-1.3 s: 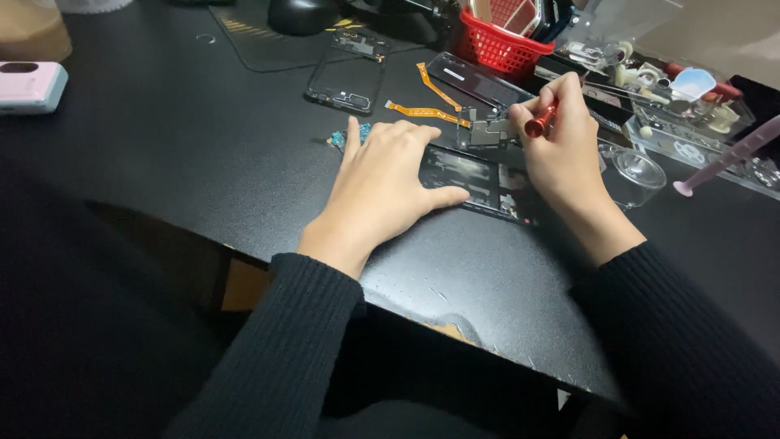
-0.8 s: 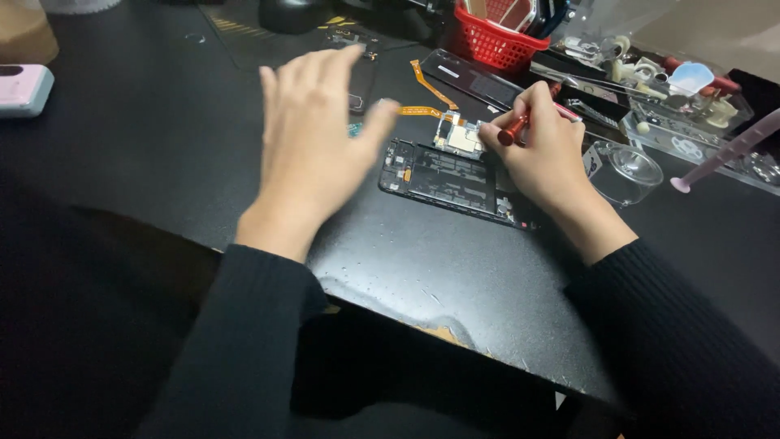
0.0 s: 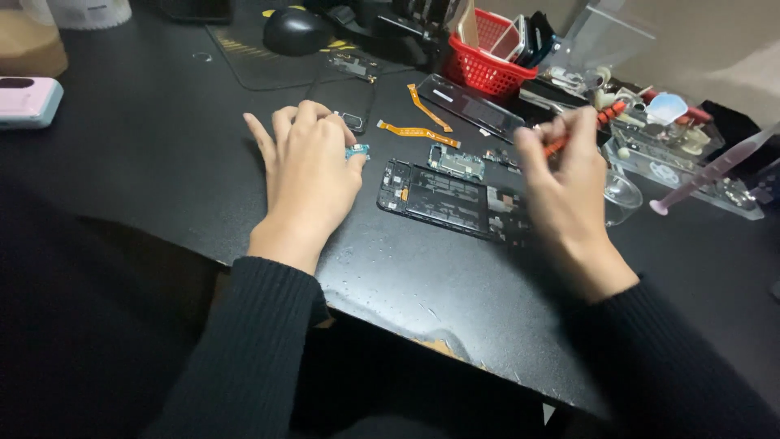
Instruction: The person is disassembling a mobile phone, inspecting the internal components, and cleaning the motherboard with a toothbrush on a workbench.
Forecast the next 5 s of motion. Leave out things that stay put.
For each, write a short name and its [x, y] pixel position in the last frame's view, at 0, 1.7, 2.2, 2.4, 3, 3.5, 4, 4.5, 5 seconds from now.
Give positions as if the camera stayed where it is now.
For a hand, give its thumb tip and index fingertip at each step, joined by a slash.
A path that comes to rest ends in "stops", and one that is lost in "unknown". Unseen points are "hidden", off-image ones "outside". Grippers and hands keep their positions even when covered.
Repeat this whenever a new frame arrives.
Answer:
red screwdriver: [563, 141] [544, 212] [544, 212] [544, 212] [544, 212] [544, 212] hidden hidden hidden
small teal circuit board: [353, 152] [362, 138] [367, 133] [387, 126] [407, 123] [438, 149] [405, 118] [428, 132] [427, 128]
pink and white toothbrush: [721, 163] [721, 163] [721, 163] [721, 163] [721, 163] [714, 115] [516, 138] [485, 147] [486, 143]
left hand: [356, 159]/[353, 147] [362, 144]/[367, 137] [377, 136]/[377, 131] [402, 130]/[401, 119] [405, 132]/[397, 112] [444, 145]/[436, 132] [388, 116]/[386, 108] [420, 135]/[421, 105] [415, 126]/[413, 109]

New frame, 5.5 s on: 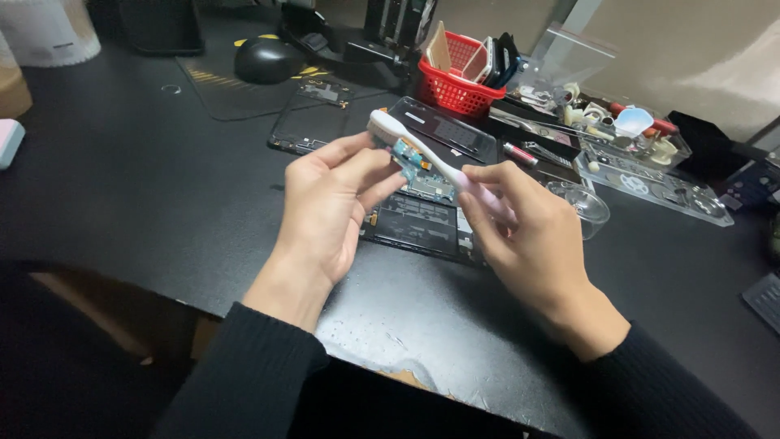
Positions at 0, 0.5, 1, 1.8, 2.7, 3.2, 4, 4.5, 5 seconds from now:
small teal circuit board: [400, 152] [389, 140] [407, 158] [392, 150] [384, 148] [382, 155] [407, 164] [406, 151] [415, 162]
pink and white toothbrush: [448, 172] [456, 173] [450, 182] [450, 187] [453, 181] [446, 190] [455, 184] [460, 178] [458, 177]
left hand: [388, 152]/[392, 133] [376, 142]/[372, 123] [393, 155]/[399, 138] [358, 126]/[376, 133] [350, 127]/[364, 130] [346, 133]/[351, 145] [370, 132]/[390, 145] [393, 152]/[384, 135] [403, 160]/[395, 143]
right hand: [463, 197]/[467, 182] [471, 195]/[476, 180] [470, 195]/[475, 182] [472, 197]/[472, 180] [473, 199]/[474, 184] [465, 204]/[464, 188] [479, 195]/[481, 181] [488, 191]/[490, 176] [486, 191]/[487, 175]

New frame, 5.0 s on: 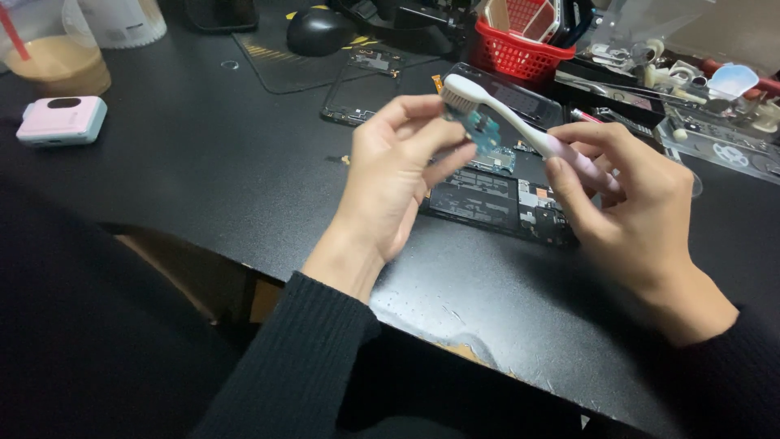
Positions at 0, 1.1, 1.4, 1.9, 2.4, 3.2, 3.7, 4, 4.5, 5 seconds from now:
small teal circuit board: [475, 127] [480, 125] [466, 118] [452, 108] [427, 97] [418, 94] [435, 102] [453, 111] [468, 117] [462, 114]
left hand: [463, 124]/[453, 108] [465, 125]/[454, 107] [455, 115]/[444, 102] [441, 113]/[429, 94] [424, 106]/[408, 92] [415, 102]/[396, 88] [432, 111]/[415, 95] [440, 117]/[428, 96] [433, 115]/[439, 105] [429, 92]/[428, 93]

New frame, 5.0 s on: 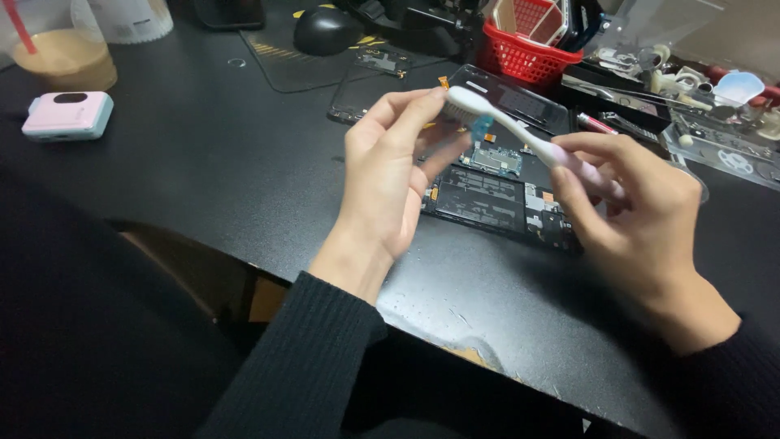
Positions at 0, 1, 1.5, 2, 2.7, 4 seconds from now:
small teal circuit board: [470, 118] [458, 106] [466, 114] [483, 123] [465, 106] [457, 90]
pink and white toothbrush: [537, 145] [537, 139] [538, 140] [538, 142] [533, 148] [552, 139]
left hand: [439, 95]/[437, 96] [448, 111]/[430, 94] [455, 118]/[436, 107] [463, 122]/[457, 105] [432, 90]/[424, 99] [458, 109]/[444, 80]

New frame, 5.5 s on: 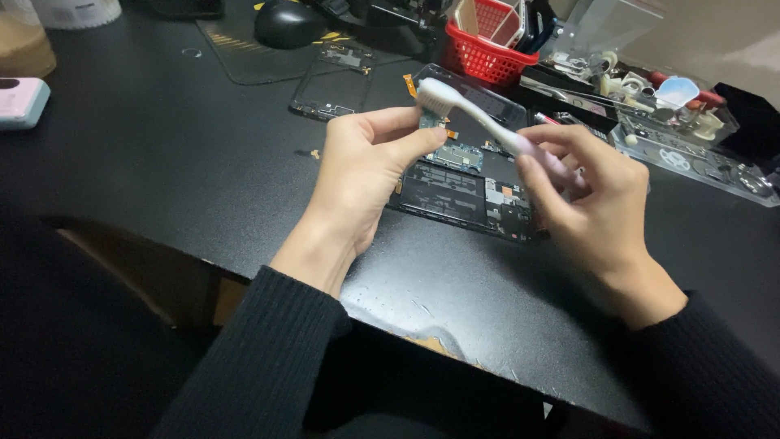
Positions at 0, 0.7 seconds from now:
small teal circuit board: [431, 118] [424, 92]
left hand: [446, 135]/[452, 118] [441, 125]/[444, 98]

